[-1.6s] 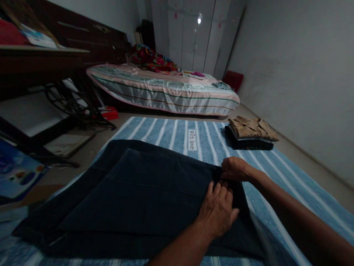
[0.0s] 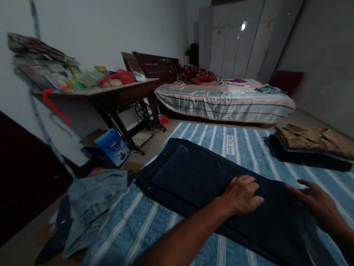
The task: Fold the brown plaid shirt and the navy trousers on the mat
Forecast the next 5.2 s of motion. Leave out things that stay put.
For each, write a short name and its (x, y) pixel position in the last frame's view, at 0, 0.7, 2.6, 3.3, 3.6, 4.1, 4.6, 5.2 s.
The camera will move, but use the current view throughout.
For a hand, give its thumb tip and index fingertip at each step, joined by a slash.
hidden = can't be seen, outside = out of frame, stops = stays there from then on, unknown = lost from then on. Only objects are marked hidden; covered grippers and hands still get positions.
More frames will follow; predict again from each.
navy trousers: (216, 188) (215, 192) (214, 190) (219, 200) stops
left hand: (263, 202)/(257, 190) (163, 164)/(156, 166) (196, 117)/(199, 111) (235, 241)/(232, 216) (249, 261)/(242, 228) (250, 265)/(241, 230) (248, 262)/(242, 229) (248, 260)/(242, 230)
right hand: (283, 186)/(291, 183) (284, 203)/(283, 207) unknown

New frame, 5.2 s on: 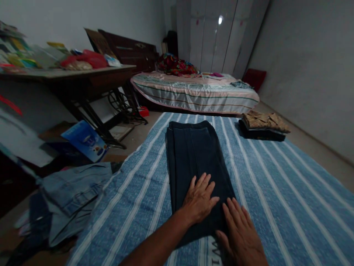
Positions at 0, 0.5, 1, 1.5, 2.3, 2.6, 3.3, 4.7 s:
navy trousers: (197, 168) (198, 170) (198, 170) (198, 171) (200, 174) (194, 164) (190, 142) (190, 140)
left hand: (219, 199)/(215, 184) (220, 206)/(215, 193) (215, 242)/(214, 212) (197, 230)/(210, 210) (174, 224)/(198, 207) (171, 202)/(178, 203) (176, 120)/(172, 121) (175, 139)/(176, 140)
right hand: (217, 229)/(221, 206) (229, 227)/(217, 219) (234, 222)/(223, 213) (236, 219)/(224, 213) (247, 214)/(232, 209) (229, 192)/(231, 203) (199, 124)/(202, 124) (201, 132)/(203, 128)

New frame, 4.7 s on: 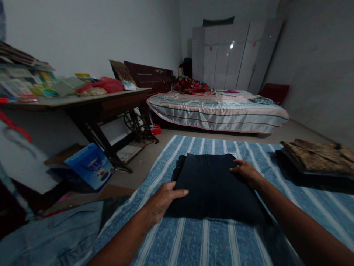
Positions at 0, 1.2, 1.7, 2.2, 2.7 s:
left hand: (190, 194)/(191, 189) (192, 202)/(191, 198) (189, 199)/(186, 194) (215, 188)/(212, 175) (222, 220)/(222, 197)
right hand: (227, 169)/(229, 162) (238, 184)/(237, 174) (245, 199)/(242, 179) (219, 191)/(219, 180) (237, 224)/(228, 201)

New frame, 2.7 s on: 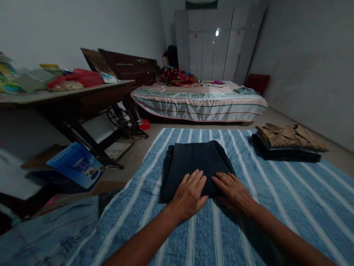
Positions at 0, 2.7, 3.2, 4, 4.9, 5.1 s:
navy trousers: (197, 168) (212, 204) (225, 250) (222, 252) (222, 252) (223, 248)
left hand: (205, 192)/(205, 175) outside/(215, 238) outside/(162, 259) outside (180, 251)/(181, 229) (181, 250)/(180, 231)
right hand: (217, 194)/(210, 179) (284, 261)/(260, 238) outside (183, 246)/(176, 248) (193, 246)/(185, 250) (192, 245)/(184, 250)

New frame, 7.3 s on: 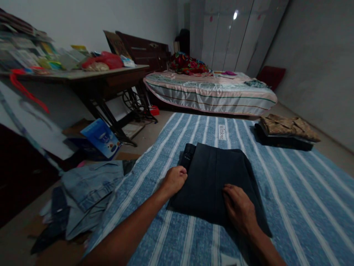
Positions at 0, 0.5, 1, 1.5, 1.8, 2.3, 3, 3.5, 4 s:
left hand: (187, 178)/(188, 176) (199, 190)/(199, 187) (197, 199)/(199, 191) (195, 194)/(192, 192) (195, 194)/(192, 191) (200, 195)/(200, 190) (200, 191)/(204, 187) (197, 186)/(205, 186) (198, 183)/(202, 183)
right hand: (228, 195)/(223, 192) (227, 196)/(223, 192) (228, 195)/(223, 192) (228, 195)/(223, 192) (228, 195)/(223, 192) (228, 196)/(224, 193) (228, 196)/(223, 193) (233, 194)/(229, 190) (217, 153)/(217, 147)

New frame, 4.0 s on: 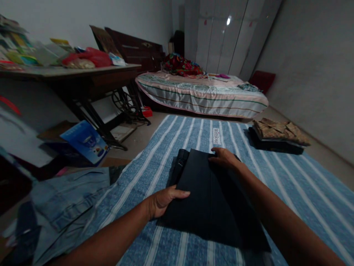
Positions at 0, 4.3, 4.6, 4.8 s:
navy trousers: (211, 196) (213, 244) (232, 235) (218, 206)
left hand: (191, 196)/(197, 195) (215, 256)/(219, 247) unknown

